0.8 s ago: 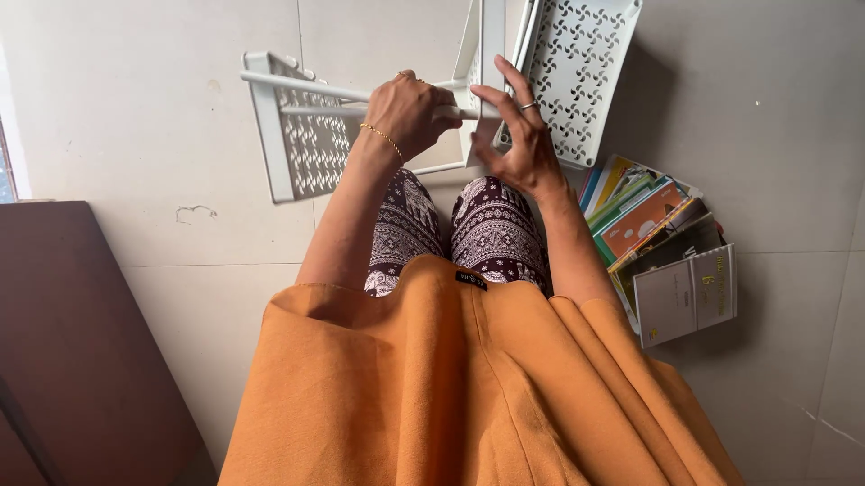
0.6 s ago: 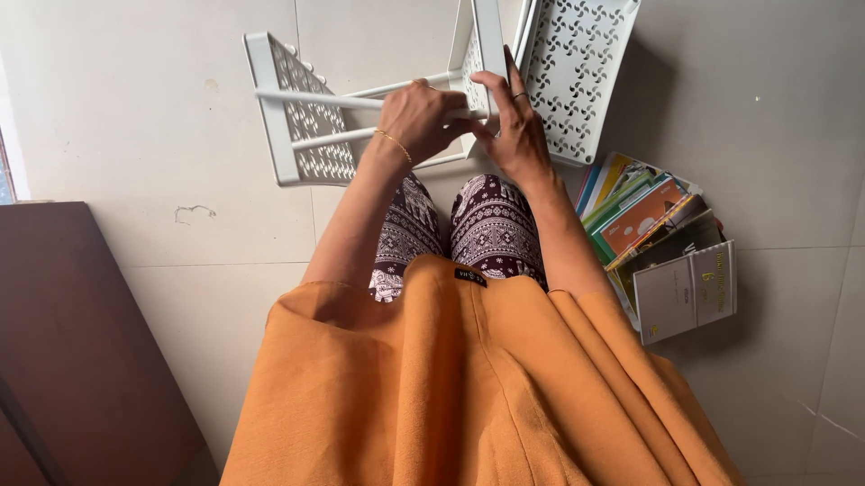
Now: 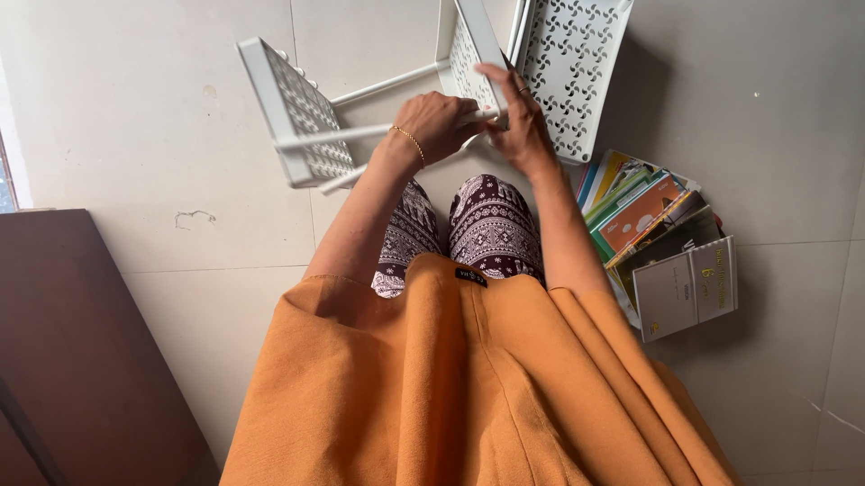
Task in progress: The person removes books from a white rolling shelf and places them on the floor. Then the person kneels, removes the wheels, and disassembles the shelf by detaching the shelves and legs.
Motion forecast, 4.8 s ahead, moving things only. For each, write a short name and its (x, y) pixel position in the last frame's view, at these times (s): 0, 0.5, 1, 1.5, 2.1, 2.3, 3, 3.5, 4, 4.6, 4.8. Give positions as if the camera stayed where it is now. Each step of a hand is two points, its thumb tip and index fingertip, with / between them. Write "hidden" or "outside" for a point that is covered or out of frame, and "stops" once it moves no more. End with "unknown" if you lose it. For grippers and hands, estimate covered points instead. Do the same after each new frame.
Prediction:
white perforated shelf tray: (291, 115) (297, 99) (328, 113) (413, 140) (408, 181) (408, 181) (408, 181) (408, 181) (391, 182) (399, 141) (400, 137)
white perforated shelf tray: (476, 61) (457, 25) outside outside (408, 10) (406, 13) (431, 11) (431, 11) (431, 11) (457, 33) (466, 29)
white shelf leg rod: (378, 131) (309, 88) (268, 18) (279, 103) outside outside (551, 21) (583, 96) (570, 86) stops
white shelf leg rod: (385, 159) (432, 63) (408, 28) (480, 34) (450, 4) (440, 42) hidden (580, 90) (554, 83) stops
white shelf leg rod: (385, 84) (377, 67) (369, 50) (390, 71) (384, 104) (384, 104) (384, 104) (384, 104) (384, 104) (431, 91) (449, 86)
white shelf leg rod: (425, 139) (417, 118) (413, 93) (452, 68) (484, 76) (484, 76) (484, 76) (484, 76) (484, 76) (510, 128) (532, 125)
left hand: (481, 125)/(463, 128) (407, 38)/(413, 17) (286, 42)/(263, 19) (371, 55)/(359, 27) outside (478, 13)/outside outside (499, 213)/(498, 142) (458, 190)/(464, 173) (433, 89)/(450, 77) (390, 85)/(406, 63)
right hand: (473, 114)/(489, 68) (489, 16)/outside (492, 9)/(473, 12) outside (512, 37)/(489, 29) (502, 64)/(473, 57) (540, 61)/(541, 30) (573, 85)/(574, 73) (534, 92)/(533, 77) (492, 128)/(475, 132) (523, 116)/(502, 129)

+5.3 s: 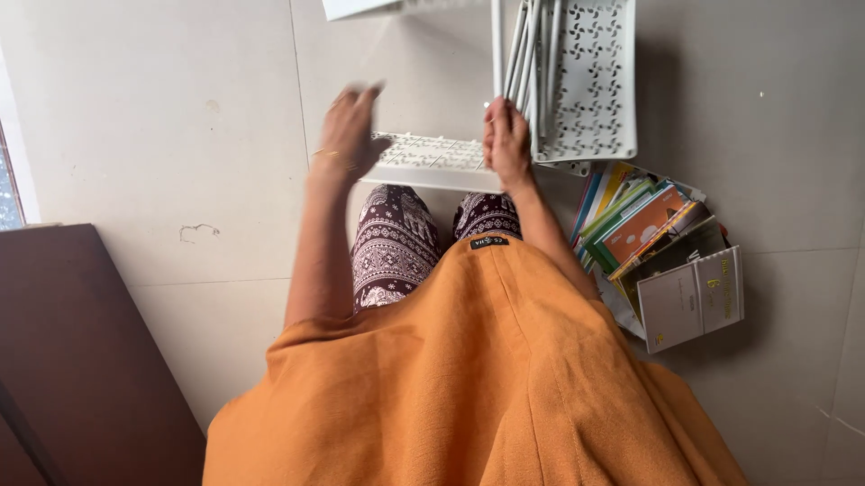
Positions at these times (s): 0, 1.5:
white perforated shelf tray: (426, 159) (404, 194)
white perforated shelf tray: (399, 5) (400, 25)
white shelf leg rod: (497, 74) (482, 149)
left hand: (391, 142)/(377, 78) (427, 67)/(429, 27)
right hand: (501, 100)/(486, 124) (499, 111)/(485, 96)

